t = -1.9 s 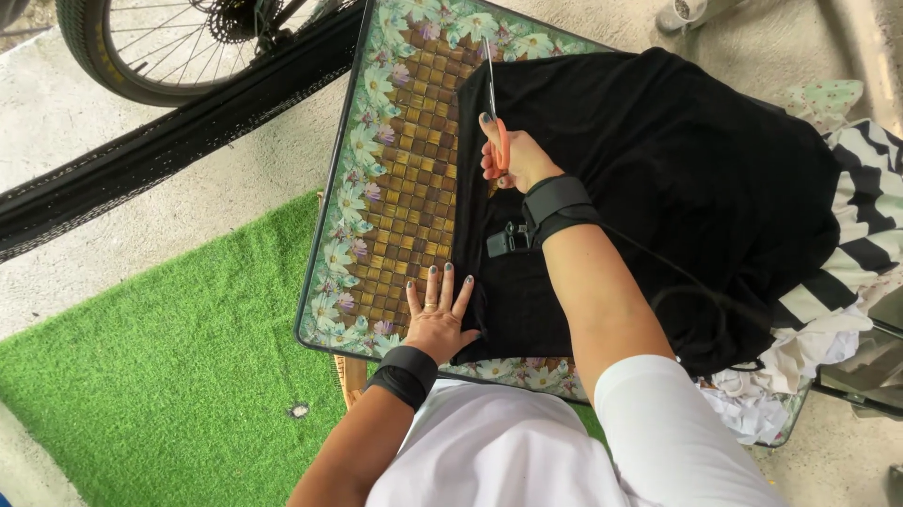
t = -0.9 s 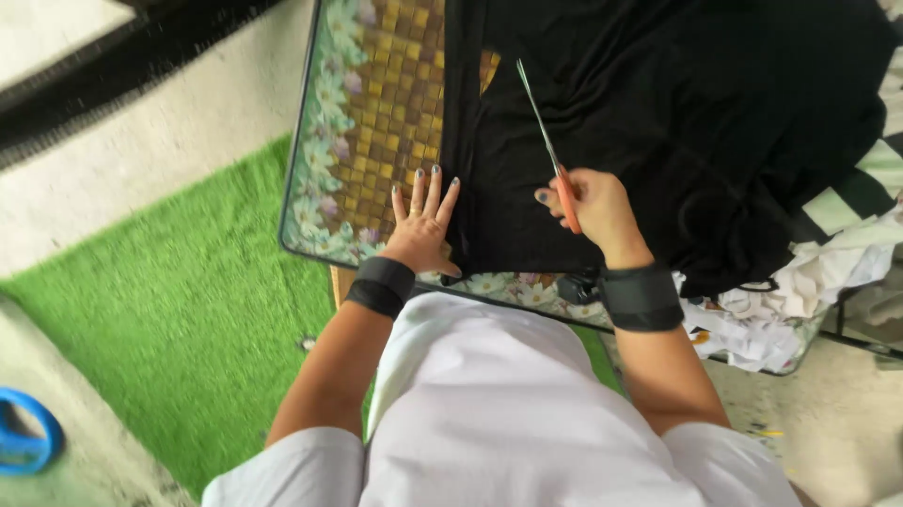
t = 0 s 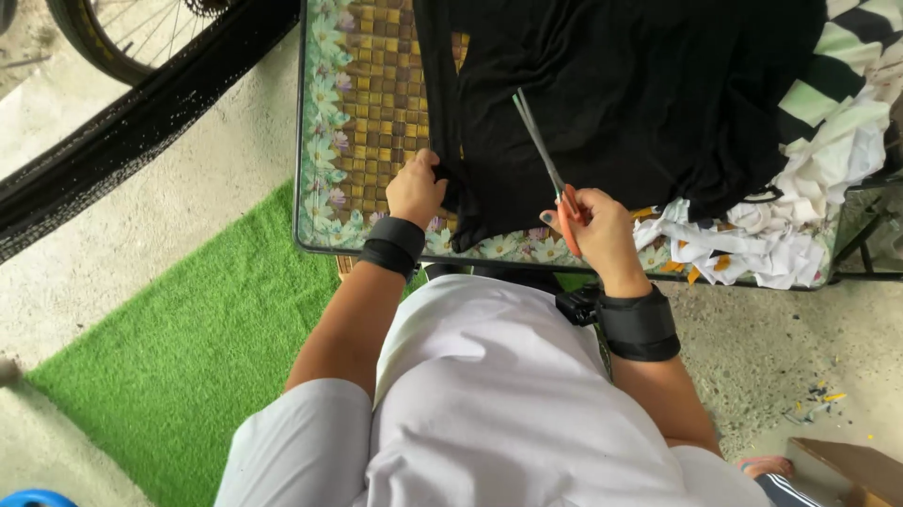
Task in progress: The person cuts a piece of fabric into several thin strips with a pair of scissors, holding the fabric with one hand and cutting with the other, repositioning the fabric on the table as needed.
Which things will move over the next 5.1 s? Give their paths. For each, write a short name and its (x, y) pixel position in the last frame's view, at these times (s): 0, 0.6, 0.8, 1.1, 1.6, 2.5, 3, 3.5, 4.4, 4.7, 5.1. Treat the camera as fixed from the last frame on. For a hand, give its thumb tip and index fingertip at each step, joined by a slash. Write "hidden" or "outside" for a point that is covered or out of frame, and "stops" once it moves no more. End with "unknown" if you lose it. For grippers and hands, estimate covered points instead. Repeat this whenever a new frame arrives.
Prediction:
orange-handled scissors: (555, 183) (523, 130) (506, 108) (545, 123) (552, 121) (511, 153) (516, 132) (566, 147) (545, 177) (520, 172) (540, 159)
black fabric strip: (442, 106) (441, 112) (442, 109) (432, 87) (424, 83) (444, 124) (439, 137) (462, 158) stops
left hand: (441, 177)/(431, 158) (450, 181)/(452, 168) (436, 147)/(442, 126) (422, 157)/(426, 143) (439, 150)/(432, 138) (481, 193)/(469, 149) (488, 215)/(474, 190) (481, 233)/(489, 230) (459, 207)/(464, 201) (454, 196)/(457, 195) (466, 206)/(460, 189)
right hand: (546, 211)/(565, 208) (503, 191)/(512, 164) (485, 178)/(499, 138) (524, 177)/(539, 158) (535, 167)/(539, 159) (497, 204)/(504, 166) (494, 194)/(497, 179) (533, 218)/(533, 201) (515, 246)/(527, 209) (508, 222)/(512, 202) (511, 213)/(514, 199)

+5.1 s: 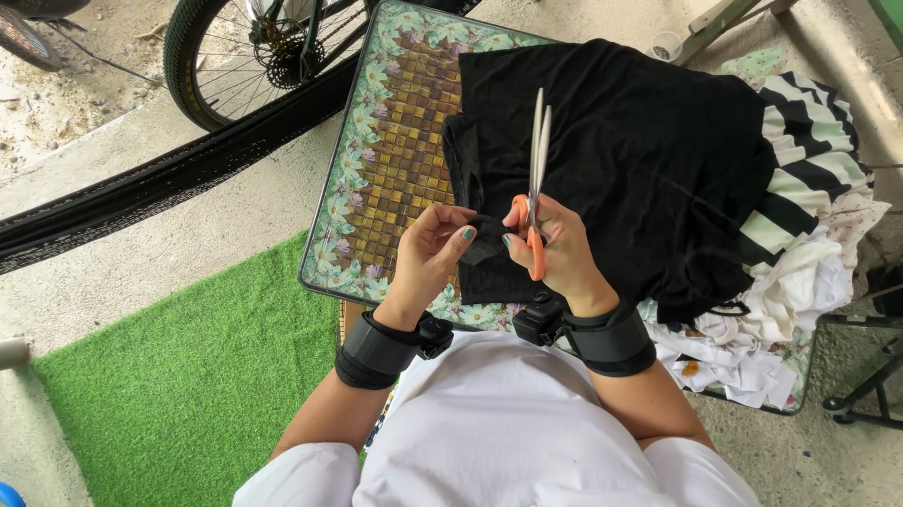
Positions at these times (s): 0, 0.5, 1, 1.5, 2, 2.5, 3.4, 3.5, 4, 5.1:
orange-handled scissors: (533, 200) (525, 203) (533, 207) (532, 199) (538, 177) (504, 257) (486, 247) (486, 249) (496, 253) (494, 256)
black fabric strip: (468, 194) (466, 191) (468, 193) (470, 190) (469, 190) (438, 184) (435, 186) (432, 188) (437, 192) (434, 182)
left hand: (470, 232)/(468, 220) (472, 238)/(472, 234) (477, 240)/(476, 238) (479, 242)/(467, 234) (474, 235)/(472, 225) (412, 174)/(417, 171) (413, 178)/(425, 173) (408, 178)/(421, 174) (428, 208)/(436, 159) (438, 200)/(447, 182)
right hand: (505, 241)/(510, 229) (503, 245)/(506, 232) (504, 247)/(505, 232) (497, 246)/(507, 224) (503, 224)/(510, 209) (513, 292)/(497, 275) (492, 284)/(490, 277) (493, 283)/(496, 280) (517, 287)/(513, 290) (513, 288)/(511, 290)

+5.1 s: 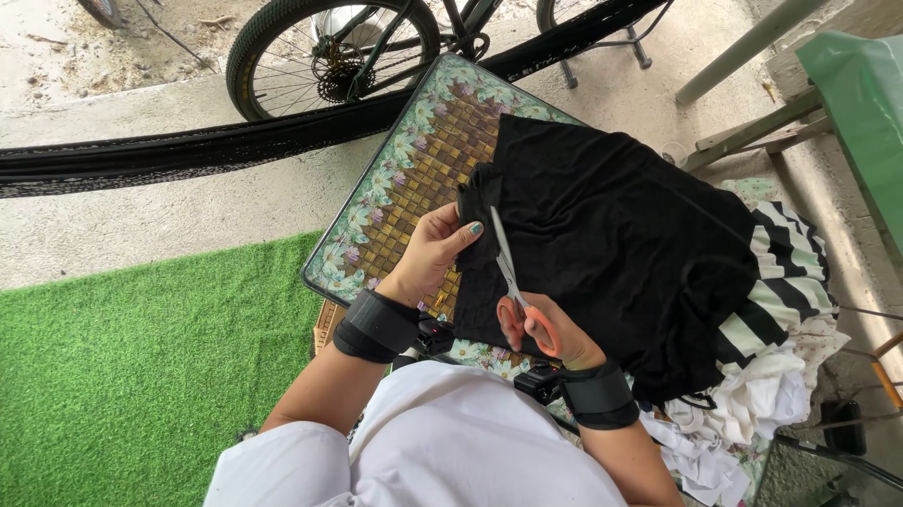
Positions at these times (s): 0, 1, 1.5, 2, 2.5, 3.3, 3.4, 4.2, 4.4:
left hand: (478, 226)/(489, 213) (468, 219)/(476, 220) (477, 225)/(476, 225) (485, 228)/(480, 200) (485, 233)/(479, 205) (477, 226)/(473, 203) (476, 228)/(477, 216) (488, 234)/(482, 232) (483, 227)/(481, 195)
right hand: (528, 323)/(517, 328) (512, 319)/(507, 321) (526, 321)/(502, 317) (517, 317)/(493, 300) (513, 308)/(510, 312) (515, 307)/(511, 314) (515, 307)/(510, 311) (516, 313)/(512, 316) (518, 314)/(517, 320)

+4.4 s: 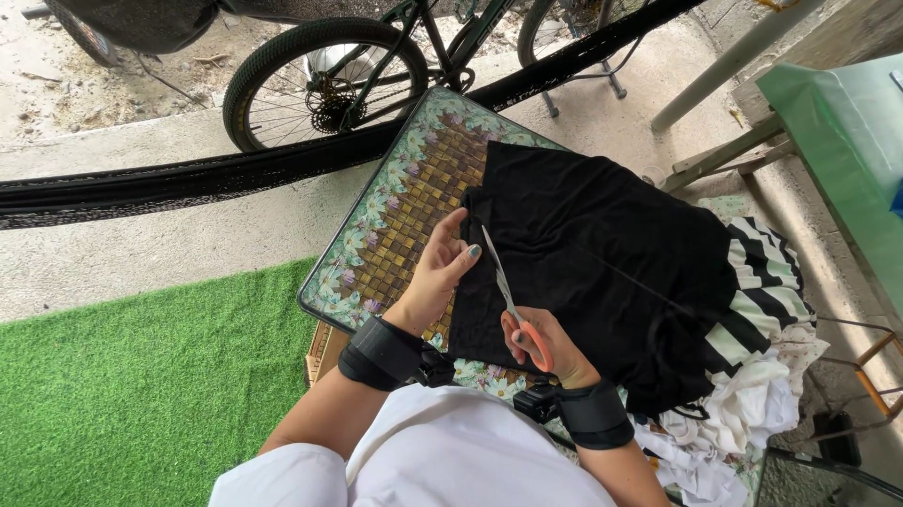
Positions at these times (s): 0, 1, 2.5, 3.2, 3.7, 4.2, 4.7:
orange-handled scissors: (509, 304) (510, 311) (559, 275) (710, 408) (737, 413) (551, 368) (543, 370)
large black fabric: (594, 270) (594, 270) (594, 270) (594, 270) (594, 270) (594, 270) (624, 261)
black fabric strip: (474, 228) (476, 236) (491, 244) (472, 254) (413, 141) (439, 218) (428, 210)
left hand: (475, 250)/(472, 220) (486, 274)/(492, 274) (491, 311)/(503, 307) (429, 240)/(434, 236) (374, 98)/(391, 89) (446, 177)/(458, 171) (528, 198)/(532, 179)
right hand: (512, 334)/(513, 341) (528, 341)/(509, 346) (536, 303)/(539, 303) (695, 401)/(693, 407) (721, 414)/(718, 415) (566, 387)/(573, 387) (559, 382)/(563, 396)

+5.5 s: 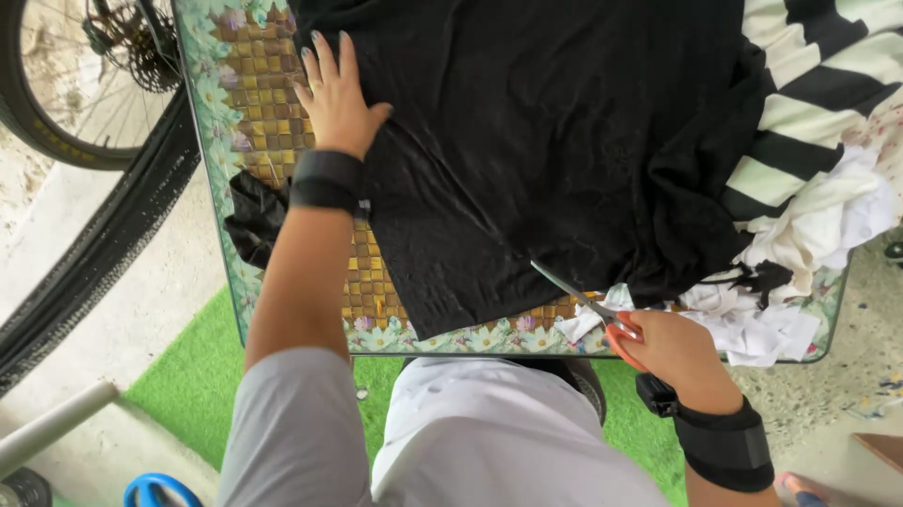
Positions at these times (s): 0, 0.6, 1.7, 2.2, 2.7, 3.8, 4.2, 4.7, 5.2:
orange-handled scissors: (593, 306) (538, 399) (508, 384) (501, 379) (499, 376) (486, 365) (479, 351) (472, 349) (461, 331)
large black fabric: (536, 141) (557, 217) (544, 228) (542, 229) (542, 229) (524, 224) (516, 214) (512, 218) (513, 224)
left hand: (389, 109)/(346, 36) (459, 363)/(460, 347) (457, 361)/(460, 351) (453, 360)/(463, 354) (451, 361)/(463, 355) (455, 357)/(453, 346) (454, 341)/(403, 283) stops
right hand: (609, 336)/(624, 332) (543, 421)/(536, 419) (503, 402)/(511, 415) (497, 393)/(502, 406) (497, 390)/(503, 407) (482, 377)/(495, 398) (475, 366)/(482, 385) (463, 360)/(482, 381) (451, 342)/(471, 366)

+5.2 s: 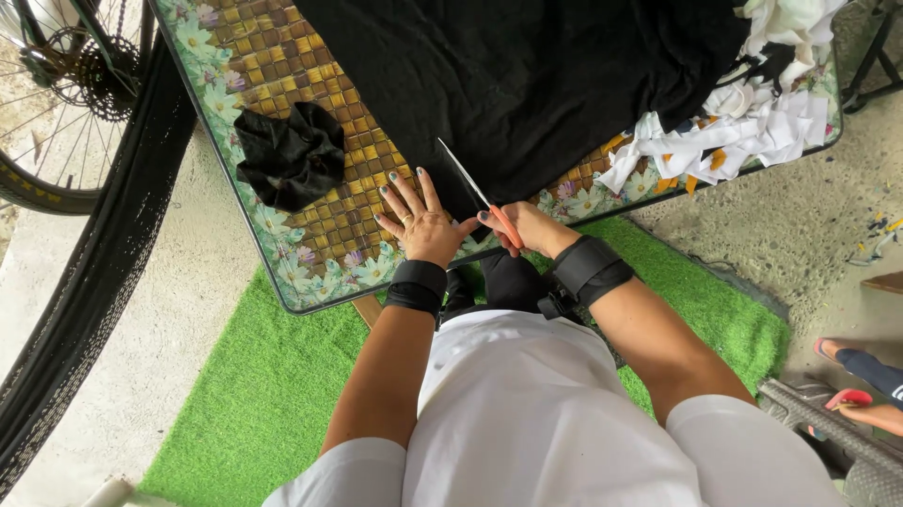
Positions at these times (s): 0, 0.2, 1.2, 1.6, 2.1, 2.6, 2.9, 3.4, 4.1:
orange-handled scissors: (485, 203) (479, 195) (444, 154) (434, 135) (420, 97) (411, 69) (423, 92) (413, 75) (397, 46)
large black fabric: (519, 77) (518, 75) (516, 46) (521, 33) (524, 25) (530, 2) outside (536, 2) (534, 5)
left hand: (478, 222)/(418, 169) (478, 223)/(418, 170) (478, 227)/(419, 174) (479, 230)/(420, 176) (481, 226)/(424, 174) (484, 223)/(427, 171) (480, 224)/(426, 172) (460, 209)/(452, 202) (453, 201)/(418, 159)
right hand: (479, 214)/(501, 239) (473, 205)/(492, 232) (438, 163)/(457, 195) (424, 141)/(448, 174) (407, 105)/(432, 138) (403, 71)/(426, 117) (413, 94)/(437, 127) (405, 78)/(428, 118) (387, 49)/(412, 93)

